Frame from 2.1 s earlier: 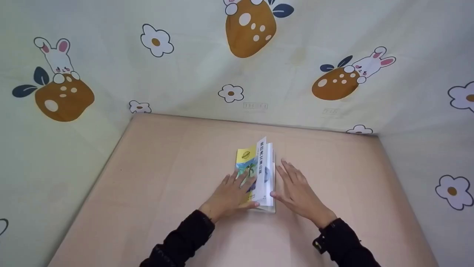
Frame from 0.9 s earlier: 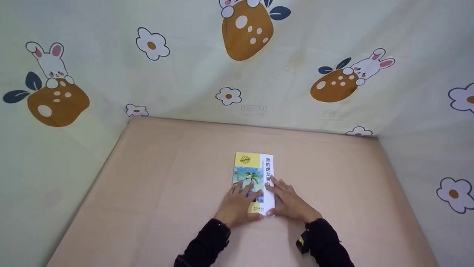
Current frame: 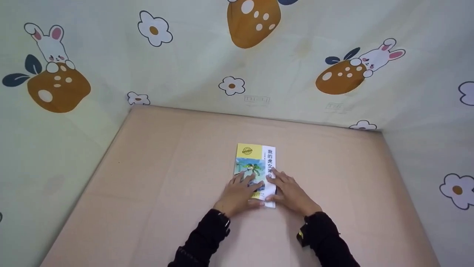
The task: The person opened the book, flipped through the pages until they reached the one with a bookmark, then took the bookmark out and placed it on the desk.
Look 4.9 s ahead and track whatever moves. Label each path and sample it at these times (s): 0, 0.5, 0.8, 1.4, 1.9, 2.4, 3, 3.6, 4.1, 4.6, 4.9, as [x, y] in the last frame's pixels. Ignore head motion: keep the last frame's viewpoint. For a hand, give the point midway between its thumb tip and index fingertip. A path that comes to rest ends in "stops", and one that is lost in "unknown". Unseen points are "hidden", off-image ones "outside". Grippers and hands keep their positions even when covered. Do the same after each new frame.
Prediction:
paperback book with yellow illustrated cover: [256, 174] [256, 174] [255, 174] [247, 172] [241, 171] stops
left hand: [260, 195] [253, 190] [251, 187] [215, 170] [230, 188] [242, 190] [249, 194] [250, 195] [251, 195] [252, 197] [250, 193]
right hand: [264, 190] [267, 180] [269, 183] [264, 189] [263, 190] [265, 192] [265, 192] [266, 192] [265, 192] [264, 190] [263, 188]

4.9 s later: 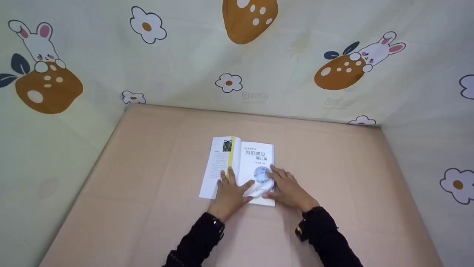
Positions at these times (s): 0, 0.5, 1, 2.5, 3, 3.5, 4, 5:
left hand: [250, 192] [246, 188] [237, 185] [224, 182] [220, 184] [209, 186] [211, 179] [231, 179]

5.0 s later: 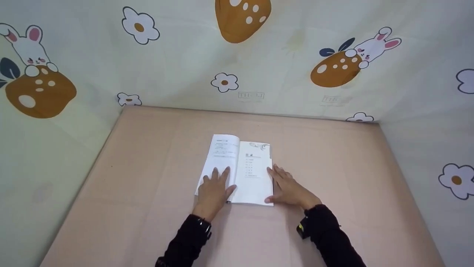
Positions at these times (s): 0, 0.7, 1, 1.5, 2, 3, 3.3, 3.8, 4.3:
left hand: [229, 179] [234, 184] [236, 184] [239, 184] [241, 186] [243, 191] [243, 191] [243, 191] [239, 189]

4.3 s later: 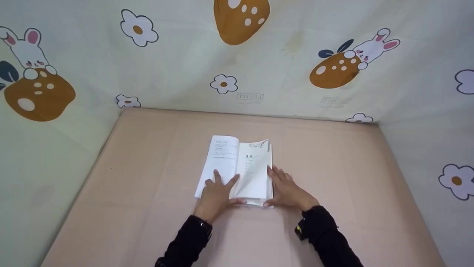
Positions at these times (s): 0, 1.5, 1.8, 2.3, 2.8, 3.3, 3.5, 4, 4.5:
left hand: [238, 190] [215, 188] [214, 180] [219, 183] [226, 182] [231, 186] [233, 187] [237, 186] [242, 190]

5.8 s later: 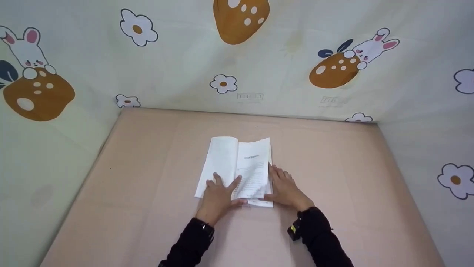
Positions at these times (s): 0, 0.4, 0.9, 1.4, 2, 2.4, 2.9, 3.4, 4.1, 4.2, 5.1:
left hand: [240, 191] [228, 181] [213, 184] [216, 181] [224, 183] [227, 185] [242, 187] [245, 190] [246, 193] [245, 193] [235, 183]

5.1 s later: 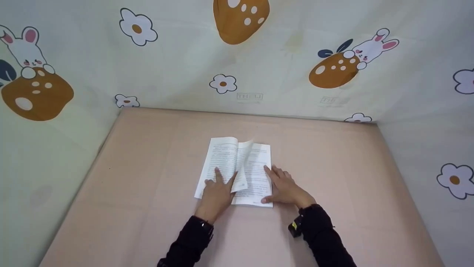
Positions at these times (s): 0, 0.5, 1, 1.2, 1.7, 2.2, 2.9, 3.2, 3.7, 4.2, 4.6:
left hand: [234, 183] [212, 178] [217, 180] [215, 182] [226, 185] [238, 184] [249, 189] [249, 189] [249, 190] [248, 190] [235, 184]

